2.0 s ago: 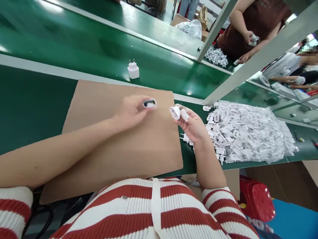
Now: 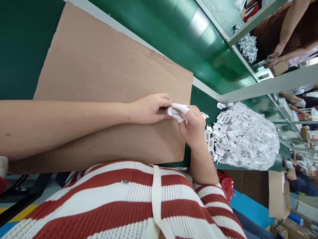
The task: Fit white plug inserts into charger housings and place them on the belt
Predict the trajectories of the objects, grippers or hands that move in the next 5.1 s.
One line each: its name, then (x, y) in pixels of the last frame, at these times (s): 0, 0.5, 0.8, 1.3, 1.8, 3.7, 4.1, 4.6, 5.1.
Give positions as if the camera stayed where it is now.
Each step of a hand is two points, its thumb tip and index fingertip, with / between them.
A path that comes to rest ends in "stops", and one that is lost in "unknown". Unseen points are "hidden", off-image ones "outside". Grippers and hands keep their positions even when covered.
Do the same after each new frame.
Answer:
white charger housing: (167, 111) (166, 110) (166, 110) (166, 110) (176, 111) hidden hidden hidden hidden
white two-pin plug insert: (171, 111) (171, 110) (170, 109) (170, 110) (180, 111) hidden hidden hidden hidden
white two-pin plug insert: hidden hidden hidden hidden hidden (186, 102) (177, 103) (178, 110) (179, 109)
left hand: (173, 117)/(172, 115) (173, 117)/(172, 115) (173, 117)/(173, 114) (174, 117)/(171, 116) (173, 118)/(182, 109) (181, 100)/(183, 82) (178, 107)/(173, 99) (182, 111)/(172, 109) (184, 111)/(176, 106)
right hand: (178, 114)/(172, 106) (179, 112)/(172, 105) (180, 113)/(174, 105) (180, 113)/(173, 108) (178, 115)/(179, 103) (183, 108)/(187, 99) (177, 109)/(180, 101) (180, 116)/(179, 104) (179, 114)/(178, 104)

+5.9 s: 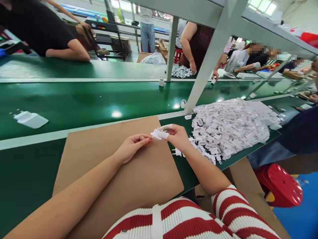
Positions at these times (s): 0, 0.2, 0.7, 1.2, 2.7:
white charger housing: (183, 104) (183, 104) (183, 104) (183, 104) (142, 153)
white two-pin plug insert: (157, 134) (156, 134) (150, 142) (147, 150) (151, 144)
left hand: (150, 140)/(146, 146) (148, 140)/(150, 140) (145, 146)/(148, 139) (148, 145)/(142, 150) (149, 155)/(149, 147)
right hand: (156, 136)/(158, 131) (157, 136)/(159, 130) (156, 146)/(151, 143) (151, 153)/(148, 158) (152, 145)/(149, 139)

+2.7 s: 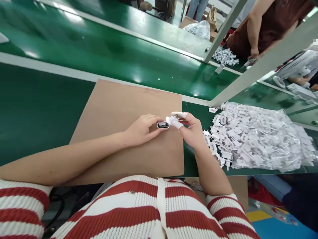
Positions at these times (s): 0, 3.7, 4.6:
white charger housing: (162, 125) (30, 28) (30, 28)
white two-pin plug insert: (169, 120) (16, 16) (16, 16)
left hand: (164, 130)/(165, 123) (166, 98)/(160, 82) (161, 104)/(161, 101)
right hand: (172, 122)/(171, 115) (190, 117)/(195, 110) (238, 124)/(245, 124)

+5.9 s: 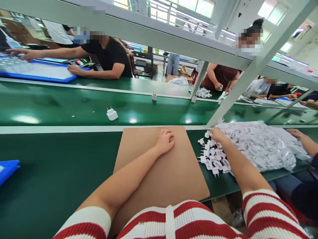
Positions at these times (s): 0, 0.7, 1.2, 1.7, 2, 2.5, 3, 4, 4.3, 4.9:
white charger housing: hidden hidden hidden (212, 117) (212, 117) (212, 117) (212, 117) (182, 118) (181, 117) (178, 152)
white two-pin plug insert: hidden (183, 140) (191, 138) (195, 141) (197, 142) (197, 144) (198, 145) (183, 153) (191, 140) (186, 143)
left hand: (173, 140)/(173, 138) (179, 145)/(179, 140) (189, 143)/(186, 140) (192, 144)/(195, 138) (192, 145)/(197, 138) (192, 146)/(197, 138) (193, 147)/(197, 139) (183, 121)/(177, 116) (183, 121)/(182, 119) (181, 158)/(179, 150)
right hand: (205, 134)/(206, 130) (185, 144)/(182, 137) (188, 142)/(188, 136) (195, 148)/(198, 142) (198, 150)/(201, 145) (200, 151)/(203, 146) (199, 153)/(204, 148) (186, 155)/(182, 153) (189, 142)/(188, 140) (187, 147)/(187, 143)

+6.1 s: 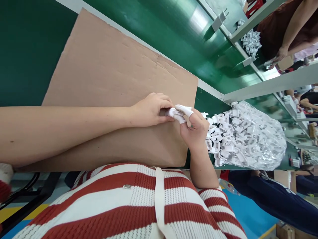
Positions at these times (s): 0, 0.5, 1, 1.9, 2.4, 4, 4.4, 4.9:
white charger housing: (168, 112) (168, 112) (181, 111) (172, 42) (174, 28) hidden hidden hidden
white two-pin plug insert: (172, 112) (173, 112) (185, 100) (177, 44) (174, 7) hidden hidden hidden
white two-pin plug insert: hidden hidden hidden hidden (199, 105) (176, 108) (175, 105) (178, 110)
left hand: (176, 119)/(174, 115) (177, 119)/(173, 115) (183, 120)/(182, 113) (176, 55)/(163, 37) (190, 63)/(175, 24) unknown
right hand: (180, 114)/(176, 107) (177, 115)/(180, 99) (179, 124)/(190, 102) (205, 117)/(201, 110) (197, 109)/(202, 100) (176, 110)/(179, 114) stops

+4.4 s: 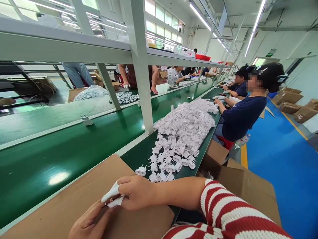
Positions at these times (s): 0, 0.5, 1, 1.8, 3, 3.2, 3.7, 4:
white two-pin plug insert: (109, 202) (115, 200) (114, 200) (114, 200) (115, 200) (116, 200) (118, 197) (116, 201)
left hand: (112, 206)/(113, 202) (113, 206)/(117, 203) (110, 205)/(113, 197) (116, 204)/(116, 198) (117, 205)/(119, 199) (117, 204)/(118, 199) stops
right hand: (113, 202)/(120, 201) (116, 199)/(123, 200) (120, 197)/(115, 198) (117, 191)/(105, 190) (122, 195)/(108, 174) (121, 196)/(109, 171) (109, 214)/(103, 216) (108, 226)/(105, 221)

